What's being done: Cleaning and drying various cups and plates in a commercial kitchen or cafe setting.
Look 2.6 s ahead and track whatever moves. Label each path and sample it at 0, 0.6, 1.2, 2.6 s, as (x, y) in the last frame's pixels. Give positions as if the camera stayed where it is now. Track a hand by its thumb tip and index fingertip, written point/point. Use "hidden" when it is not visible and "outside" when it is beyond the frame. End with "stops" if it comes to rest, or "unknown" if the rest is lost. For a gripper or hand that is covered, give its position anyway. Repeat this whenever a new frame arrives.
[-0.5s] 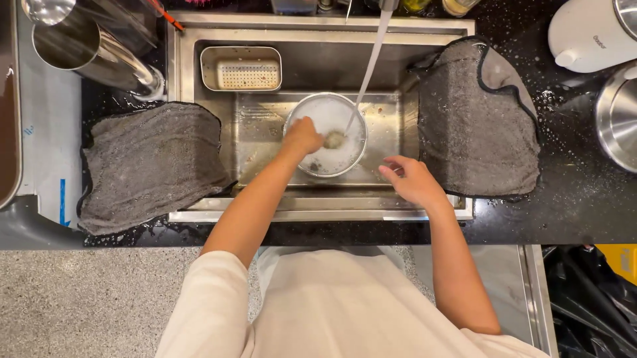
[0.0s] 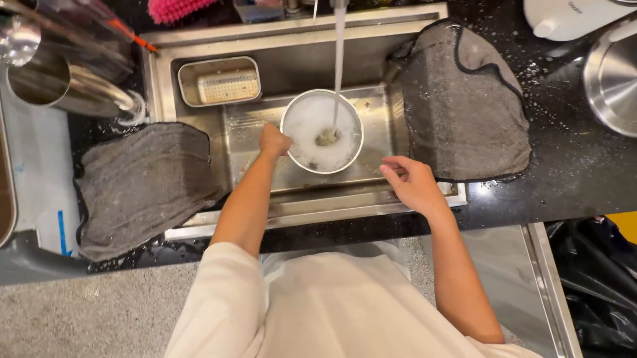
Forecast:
round metal bowl: (321, 131) (330, 104) (311, 108) (276, 130)
left hand: (291, 143)/(284, 140) (345, 111)/(347, 106) (327, 113)/(328, 111) (339, 143)/(340, 144)
right hand: (381, 169)/(384, 160) (394, 169)/(395, 164) (391, 161)/(392, 157) (393, 160)/(395, 150)

